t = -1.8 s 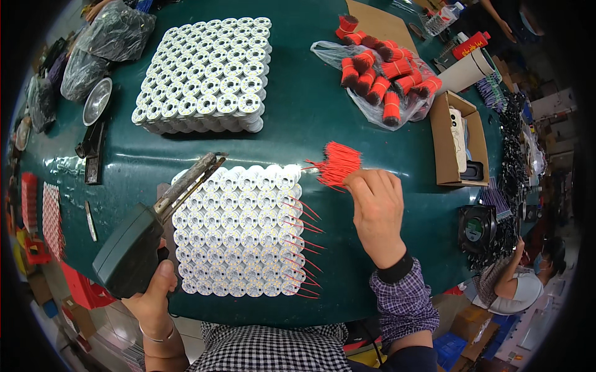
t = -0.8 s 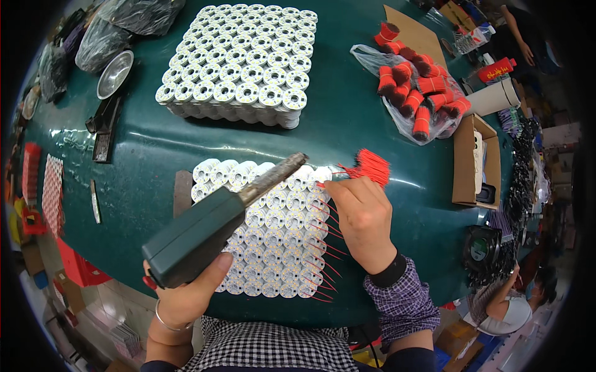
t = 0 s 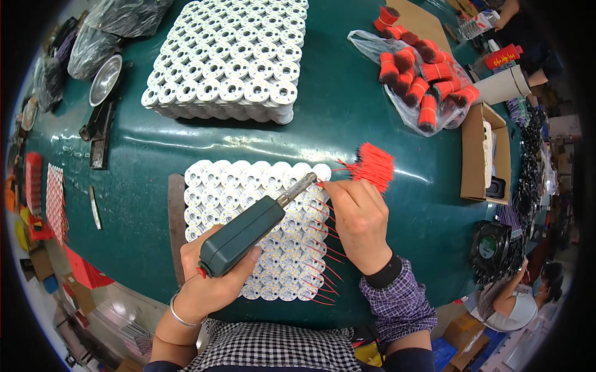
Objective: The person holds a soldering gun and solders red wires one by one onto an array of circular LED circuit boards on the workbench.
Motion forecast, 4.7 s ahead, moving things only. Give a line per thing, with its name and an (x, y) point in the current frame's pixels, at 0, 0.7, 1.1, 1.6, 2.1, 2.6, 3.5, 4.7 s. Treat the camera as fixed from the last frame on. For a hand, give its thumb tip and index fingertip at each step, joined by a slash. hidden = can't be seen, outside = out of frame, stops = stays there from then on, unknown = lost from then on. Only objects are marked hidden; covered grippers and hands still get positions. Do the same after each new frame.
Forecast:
dark green soldering gun: (250, 229) (241, 235) (241, 237) (246, 238) (234, 240) (250, 229) (223, 239) (205, 242)
small bunch of red wires: (322, 185) (322, 184) (315, 188) (314, 189) (313, 189) (319, 185) (312, 185) (302, 181)
left hand: (256, 251)/(250, 241) (247, 259)/(240, 238) (246, 259)/(241, 243) (250, 257)/(242, 252) (243, 261)/(236, 244) (254, 250)/(248, 239) (234, 261)/(225, 240) (222, 268)/(204, 240)
right hand: (335, 202)/(331, 184) (336, 200)/(333, 183) (328, 202)/(324, 188) (329, 206)/(324, 189) (328, 204)/(323, 191) (332, 199)/(329, 186) (326, 201)/(321, 186) (316, 195)/(311, 183)

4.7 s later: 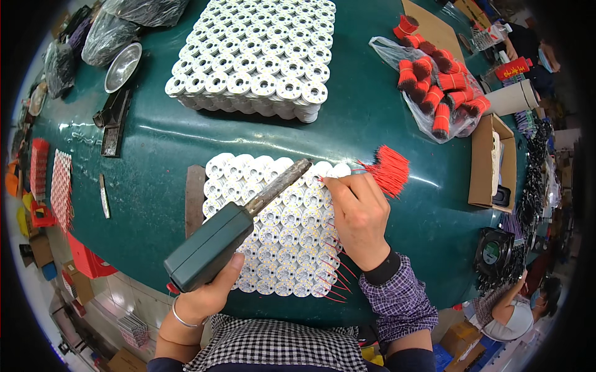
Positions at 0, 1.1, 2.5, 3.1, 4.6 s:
dark green soldering gun: (223, 235) (245, 232) (248, 245) (213, 243) (217, 249)
small bunch of red wires: (321, 179) (314, 183) (320, 197) hidden hidden
left hand: (240, 262)/(223, 233) (251, 254)/(246, 243) (254, 265)/(250, 252) (225, 267)/(211, 243) (233, 273)/(219, 251)
right hand: (334, 194)/(330, 181) (327, 196)/(322, 184) (332, 209)/(330, 200) (365, 197)/(363, 191) (409, 196)/(405, 191)

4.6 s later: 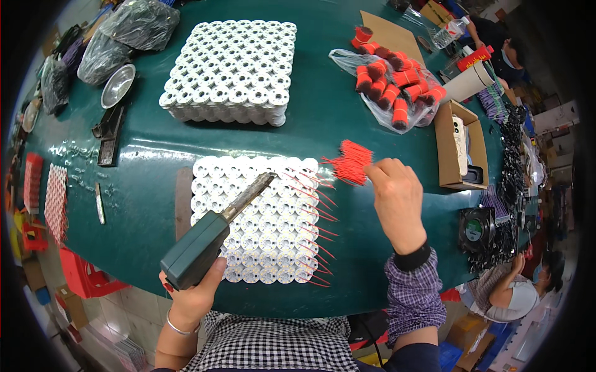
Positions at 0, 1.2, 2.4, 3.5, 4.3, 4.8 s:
dark green soldering gun: (206, 240) (227, 236) (222, 245) (232, 249) (227, 255) (229, 254)
small bunch of red wires: (367, 170) (289, 195) (294, 207) (293, 208) (288, 214) (288, 212)
left hand: (221, 261)/(207, 242) (234, 255)/(229, 242) (230, 265)/(222, 250) (239, 269)/(235, 257) (232, 273)/(227, 262) (233, 272)/(229, 264)
right hand: (377, 180)/(372, 176) (303, 208)/(297, 194) (307, 219)/(304, 205) (306, 220)/(302, 207) (302, 227)/(297, 212) (301, 225)/(296, 210)

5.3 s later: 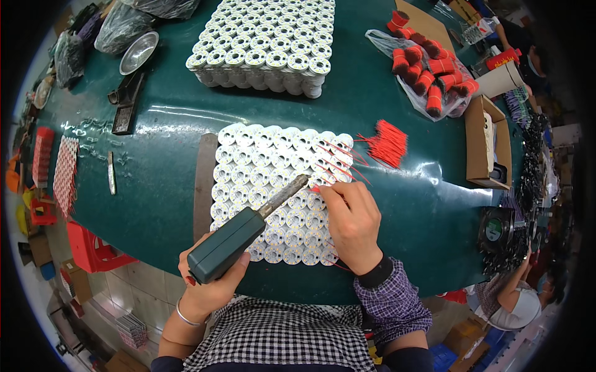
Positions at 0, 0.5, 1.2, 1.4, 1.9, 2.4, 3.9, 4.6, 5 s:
dark green soldering gun: (237, 235) (249, 242) (249, 244) (243, 246) (255, 241) (242, 246) (248, 248) (235, 253) (246, 259)
small bunch of red wires: (317, 190) (323, 206) (321, 204) (321, 203) (321, 203) (321, 202) (316, 208) (340, 218) (322, 224)
left hand: (246, 256)/(239, 239) (254, 262)/(250, 248) (256, 263)/(252, 251) (250, 264)/(245, 248) (259, 261)/(255, 251) (251, 267)/(244, 248) (252, 267)/(248, 255) (244, 273)/(234, 252) (251, 278)/(246, 261)
right hand: (330, 203)/(326, 189) (335, 219)/(332, 203) (333, 218)/(330, 202) (333, 216)/(330, 202) (335, 217)/(331, 202) (334, 217)/(331, 203) (331, 221)/(324, 209) (351, 233)/(349, 219) (336, 236)/(331, 223)

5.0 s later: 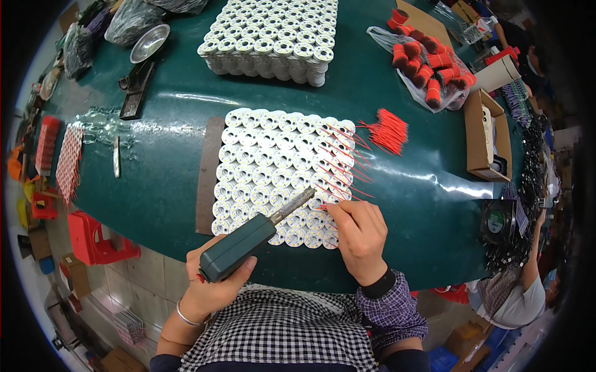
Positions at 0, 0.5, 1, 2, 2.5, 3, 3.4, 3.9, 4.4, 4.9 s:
dark green soldering gun: (247, 240) (255, 241) (245, 244) (249, 247) (237, 249) (248, 257) (252, 259) (240, 259) (243, 263) (245, 262)
small bunch of red wires: (324, 207) (323, 206) (322, 207) (315, 207) (316, 206) (323, 219) (322, 219) (320, 219) (315, 225) (315, 224)
left hand: (251, 260)/(247, 242) (258, 260)/(254, 246) (251, 264)/(247, 245) (252, 266)/(247, 252) (244, 267)/(238, 252) (252, 276)/(248, 260) (255, 276)/(251, 263) (248, 278)/(243, 268) stops
right hand: (338, 221)/(333, 206) (335, 218)/(333, 205) (335, 219)/(332, 205) (330, 219)/(324, 208) (329, 223)/(324, 207) (335, 234)/(331, 221) (333, 233)/(329, 221) (333, 231)/(327, 221) (327, 236)/(322, 225) (326, 233)/(321, 224)

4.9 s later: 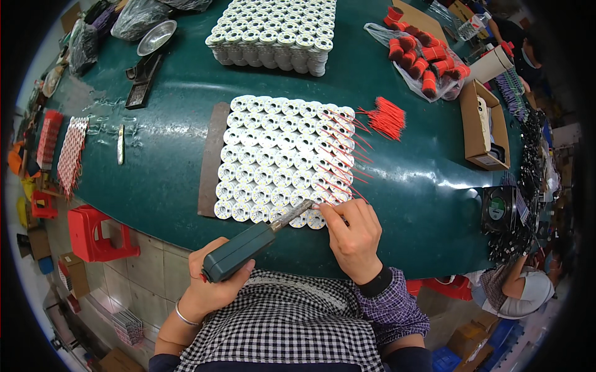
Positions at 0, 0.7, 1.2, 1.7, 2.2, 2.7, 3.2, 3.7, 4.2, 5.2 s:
dark green soldering gun: (248, 246) (246, 254) (252, 255) (241, 256) (249, 256) (250, 256) (218, 238) (210, 229) (215, 234) (234, 252)
small bunch of red wires: (318, 206) (327, 218) (325, 218) (325, 218) (325, 219) (324, 219) hidden hidden hidden hidden
small bunch of red wires: hidden hidden hidden hidden hidden hidden hidden (381, 123) (387, 131) (318, 224)
left hand: (251, 264)/(246, 253) (248, 273)/(246, 259) (254, 274)/(252, 262) (249, 275)/(246, 263) (252, 274)/(249, 261) (253, 275)/(250, 263) (228, 260)/(218, 238) (221, 250)/(210, 228) (224, 256)/(212, 234) (241, 274)/(237, 260)
right hand: (329, 217)/(324, 206) (337, 232)/(332, 220) (333, 231)/(331, 221) (333, 231)/(331, 220) (333, 231)/(331, 220) (332, 231)/(331, 221) (379, 185)/(380, 177) (383, 136)/(382, 133) (391, 142)/(389, 140) (331, 232)/(326, 222)

